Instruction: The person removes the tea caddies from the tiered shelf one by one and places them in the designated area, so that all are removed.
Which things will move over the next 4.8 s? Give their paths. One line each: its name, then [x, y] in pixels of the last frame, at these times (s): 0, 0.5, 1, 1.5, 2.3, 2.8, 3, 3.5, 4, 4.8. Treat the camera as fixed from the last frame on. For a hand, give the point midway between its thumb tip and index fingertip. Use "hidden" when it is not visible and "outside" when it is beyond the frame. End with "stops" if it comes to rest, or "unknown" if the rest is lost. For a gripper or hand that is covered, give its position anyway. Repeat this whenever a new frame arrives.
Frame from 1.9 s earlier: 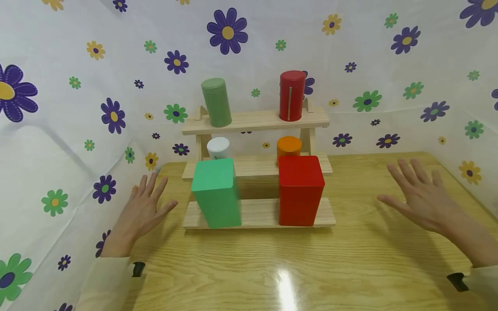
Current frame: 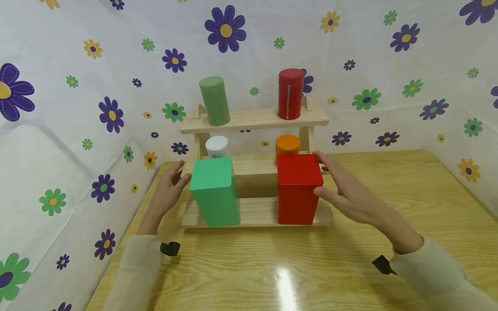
red rectangular tea caddy: [299, 189] [299, 189] [299, 190] [312, 198] [355, 196] [386, 193] [387, 192] [378, 183] [367, 173] [354, 163]
right hand: [312, 169] [309, 169] [309, 169] [320, 176] [368, 175] [400, 169] [400, 168] [390, 163] [379, 154] [365, 144]

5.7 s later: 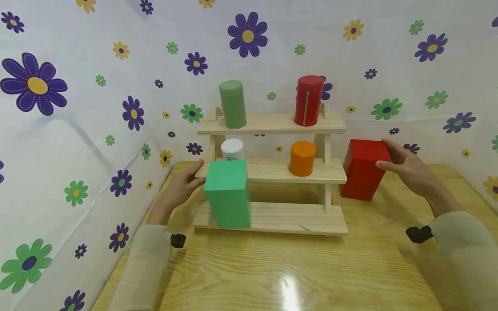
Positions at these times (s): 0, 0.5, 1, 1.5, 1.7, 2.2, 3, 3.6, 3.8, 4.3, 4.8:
red rectangular tea caddy: [366, 169] [365, 164] [365, 161] stops
right hand: [377, 151] [379, 147] [376, 144] [375, 144] [377, 147] [387, 155] [391, 176] [368, 191] [357, 194] [321, 196] [288, 190]

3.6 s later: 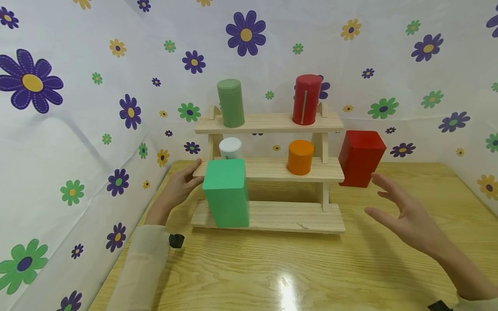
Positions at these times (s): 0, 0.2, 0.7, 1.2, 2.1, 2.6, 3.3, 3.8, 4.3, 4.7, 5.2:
mint green rectangular tea caddy: [226, 193] [226, 193] [226, 193] [226, 193] [226, 193] [227, 192] [231, 196] [253, 203] [281, 205] [301, 206] [327, 206]
right hand: [365, 190] [355, 192] [319, 195] [286, 188] [250, 178] [239, 176] [240, 179] [262, 186] [289, 188] [309, 188] [336, 190]

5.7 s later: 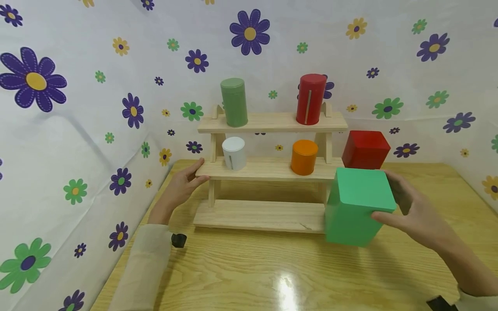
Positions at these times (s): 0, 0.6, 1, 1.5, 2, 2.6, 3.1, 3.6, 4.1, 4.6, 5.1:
mint green rectangular tea caddy: [359, 206] [394, 205] [417, 203] [439, 199] [426, 187] [412, 175] [405, 174] [402, 168] [397, 161] [395, 159] [400, 157]
right hand: [372, 192] [408, 189] [436, 185] [454, 179] [442, 166] [427, 156] [420, 155] unknown

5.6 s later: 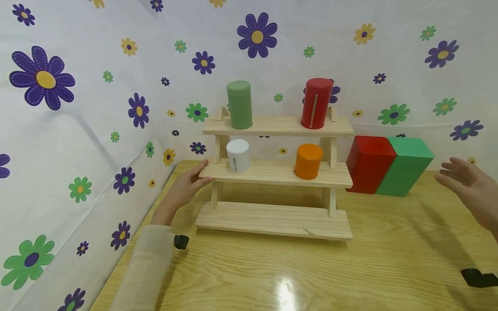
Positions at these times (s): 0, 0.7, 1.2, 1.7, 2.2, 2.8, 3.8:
small orange round tea caddy: [308, 162] [308, 162] [308, 162] [308, 162] [308, 162] [308, 161] [354, 160]
right hand: [439, 165] [407, 166] [374, 159] [343, 154] [318, 156] [310, 154] [355, 152]

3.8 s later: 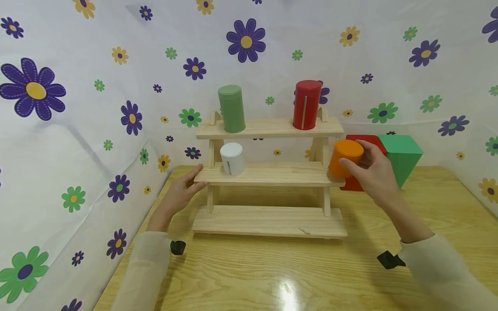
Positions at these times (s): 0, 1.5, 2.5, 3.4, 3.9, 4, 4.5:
small orange round tea caddy: [345, 159] [381, 163] [367, 184] [362, 195] stops
right hand: [346, 151] [382, 155] [366, 177] [362, 185] [365, 181] [366, 179] [370, 169]

